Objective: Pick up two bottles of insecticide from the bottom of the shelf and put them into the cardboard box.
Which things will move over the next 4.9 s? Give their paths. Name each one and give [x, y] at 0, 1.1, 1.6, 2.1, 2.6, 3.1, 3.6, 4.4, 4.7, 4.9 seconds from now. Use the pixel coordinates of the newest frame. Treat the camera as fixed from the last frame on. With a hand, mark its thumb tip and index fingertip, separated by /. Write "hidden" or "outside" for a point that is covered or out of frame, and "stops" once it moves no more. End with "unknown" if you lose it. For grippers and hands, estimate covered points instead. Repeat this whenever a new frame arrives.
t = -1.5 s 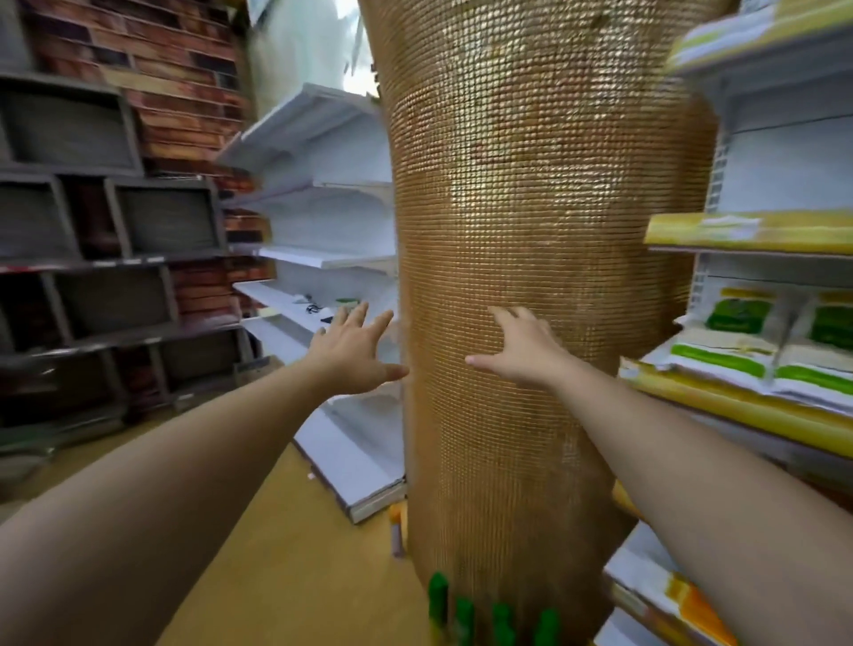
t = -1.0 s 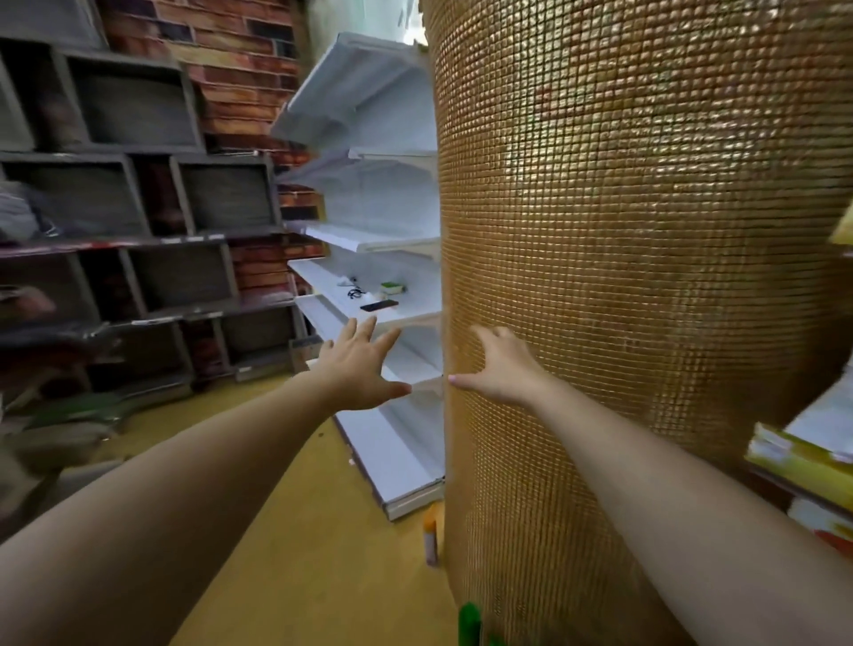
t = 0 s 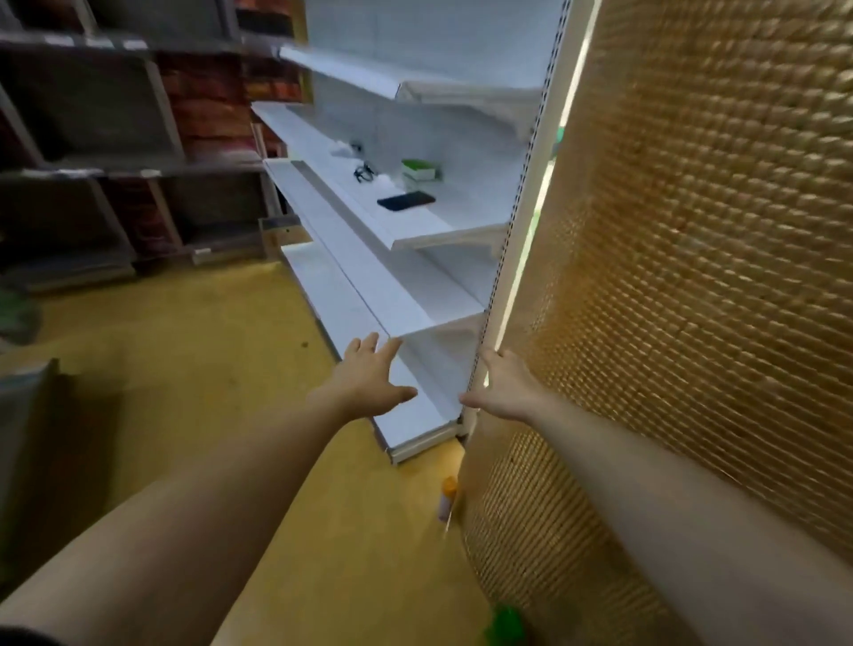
white spray can with orange cap: [446, 498] [446, 498] [446, 498] [453, 492] [447, 534] [458, 567] [465, 575] [561, 575] [681, 598] outside
green spray can with yellow label: [505, 627] [505, 627] [505, 627] [505, 627] [505, 627] [505, 627] [498, 625] outside outside outside
left hand: [415, 386]/[394, 331] [419, 478]/[421, 449] [439, 498]/[441, 467] [451, 500]/[456, 478] [444, 538]/[454, 518] [457, 572]/[471, 547] [464, 580]/[480, 558] [554, 578]/[593, 554] [710, 621]/[804, 534] outside
right hand: [456, 399]/[482, 349] [426, 495]/[456, 494] [432, 511]/[458, 513] [437, 532]/[459, 537] [437, 568]/[463, 583] [470, 612]/[516, 627] [492, 636]/[517, 619] [562, 644]/outside outside unknown

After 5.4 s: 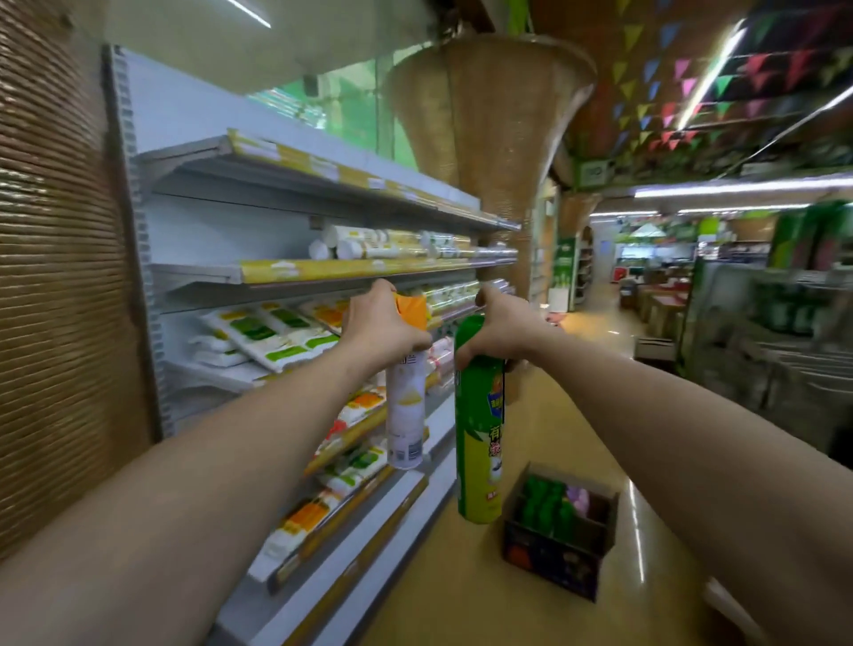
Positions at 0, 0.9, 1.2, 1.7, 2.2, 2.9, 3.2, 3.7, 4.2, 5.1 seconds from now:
white spray can with orange cap: [407, 384] [511, 338] [528, 334] [549, 334] [568, 355] [582, 416] [591, 446] [598, 480] [595, 491] [591, 509]
green spray can with yellow label: [480, 417] [545, 359] [563, 349] [584, 345] [595, 360] [604, 411] [609, 441] [610, 463] [604, 479] [601, 466]
left hand: [436, 336]/[397, 297] [529, 313]/[515, 287] [545, 313]/[532, 292] [567, 319]/[556, 301] [581, 345]/[573, 333] [589, 414]/[584, 408] [597, 447]/[591, 441] [599, 485]/[599, 476] [591, 508]/[598, 501] [588, 502]/[587, 497]
right hand: [450, 362]/[475, 309] [531, 323]/[556, 299] [552, 318]/[574, 298] [576, 322]/[591, 307] [587, 346]/[602, 337] [597, 403]/[611, 393] [605, 434]/[620, 425] [605, 458]/[619, 449] [599, 474]/[612, 464] [596, 462]/[608, 451]

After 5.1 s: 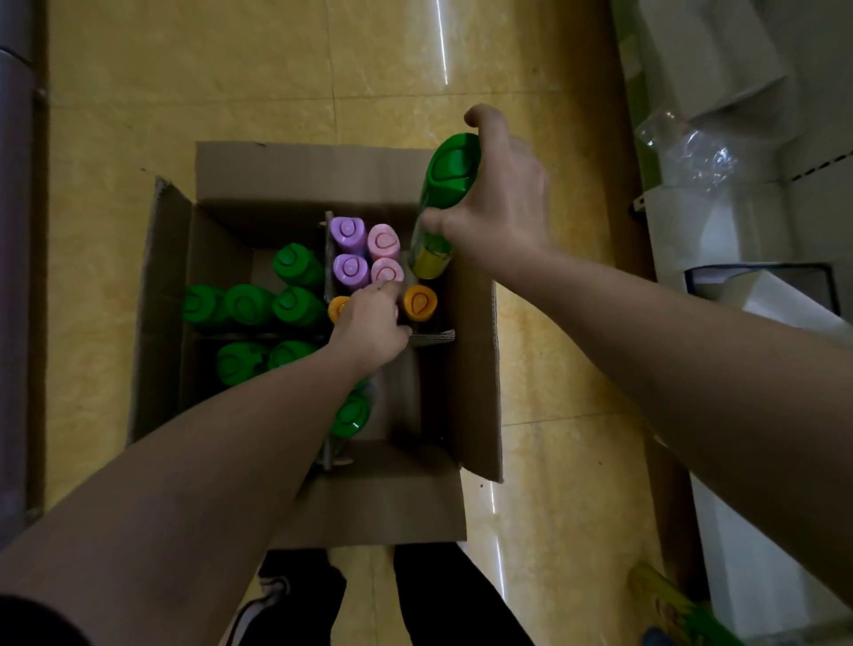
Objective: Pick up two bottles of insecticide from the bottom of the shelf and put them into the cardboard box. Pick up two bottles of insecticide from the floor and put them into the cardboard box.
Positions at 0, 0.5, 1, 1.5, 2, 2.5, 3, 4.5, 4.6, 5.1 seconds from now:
green spray can with yellow label: [444, 202] [257, 92] outside [42, 420] [120, 453] [145, 463] [176, 480] [178, 462] [178, 462] hidden
left hand: [407, 330]/[401, 296] [348, 202]/[284, 129] [97, 349]/[24, 265] [127, 459]/[91, 415] [138, 475]/[157, 432] [143, 435]/[171, 437] [188, 435]/[207, 428] [193, 486]/[179, 408] [190, 480]/[166, 404] [38, 574]/outside
right hand: [425, 215]/[471, 117] [176, 108]/outside outside outside/[36, 359] [84, 486]/[120, 415] [124, 495]/[160, 425] [161, 505]/[190, 451] [234, 486]/[258, 437] [230, 478]/[256, 424] [120, 603]/[166, 427]

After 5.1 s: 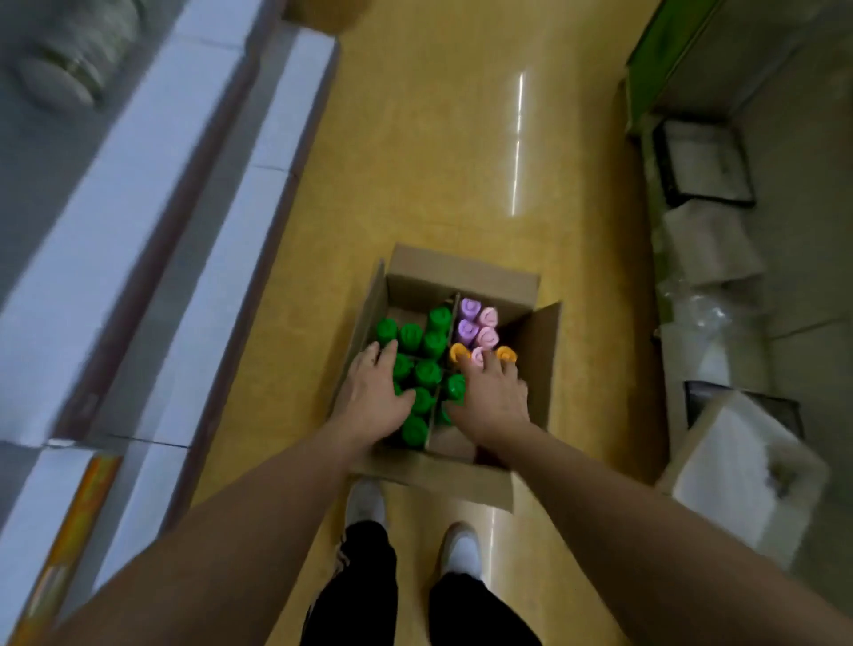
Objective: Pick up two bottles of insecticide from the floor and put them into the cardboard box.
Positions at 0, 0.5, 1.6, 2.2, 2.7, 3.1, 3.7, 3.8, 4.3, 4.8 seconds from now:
left hand: [416, 384]/[389, 333] outside unknown
right hand: [443, 397]/[458, 350] outside unknown

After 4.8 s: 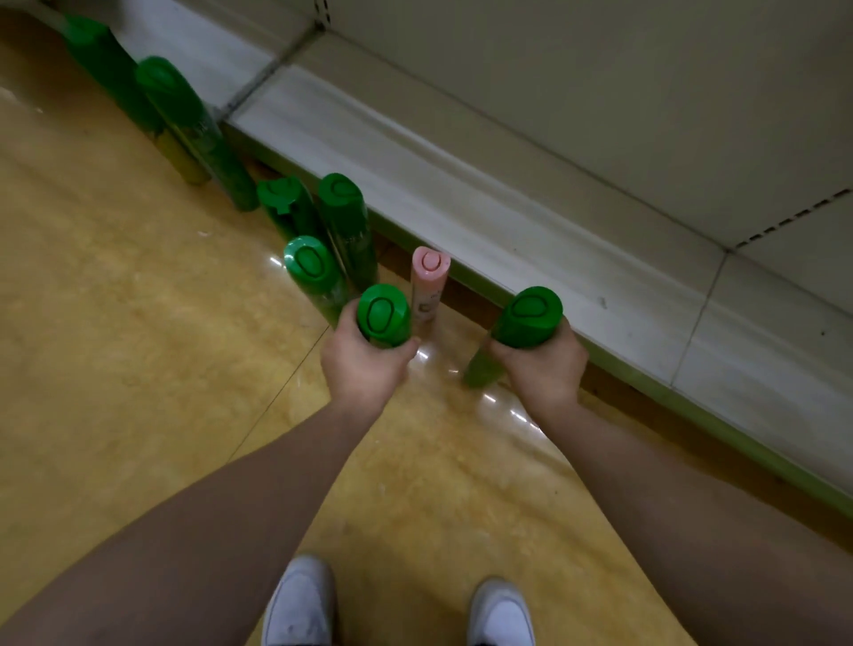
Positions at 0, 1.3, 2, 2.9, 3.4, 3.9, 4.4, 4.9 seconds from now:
green spray can with pink label: [384, 320] hidden hidden hidden hidden hidden outside outside
green spray can with blue label: [516, 333] hidden hidden hidden hidden outside outside outside

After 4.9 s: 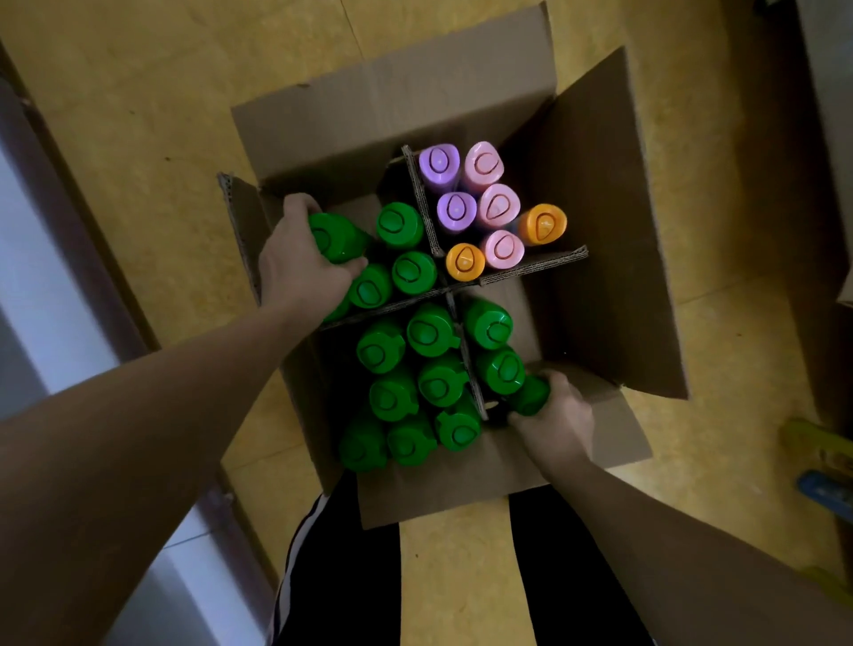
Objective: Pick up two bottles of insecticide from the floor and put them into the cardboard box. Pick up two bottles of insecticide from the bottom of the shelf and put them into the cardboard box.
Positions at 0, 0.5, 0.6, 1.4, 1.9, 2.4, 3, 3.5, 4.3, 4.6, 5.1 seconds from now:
green spray can with pink label: [339, 240] [358, 241] [358, 240] [355, 247] [356, 254] [354, 275] [354, 275] hidden hidden hidden hidden
green spray can with blue label: [525, 396] [507, 406] [506, 405] [503, 405] [503, 407] [508, 411] [524, 434] [524, 434] hidden hidden hidden
left hand: [367, 257]/[318, 212] [390, 251]/[343, 219] [388, 247]/[342, 221] [378, 251]/[346, 210] [384, 252]/[326, 201] [389, 286]/[325, 230] [538, 412]/[424, 293] unknown
right hand: [510, 419]/[535, 382] [489, 421]/[520, 391] [489, 419]/[519, 390] [487, 419]/[515, 395] [488, 423]/[518, 384] [494, 433]/[525, 380] [640, 468]/[702, 346] unknown

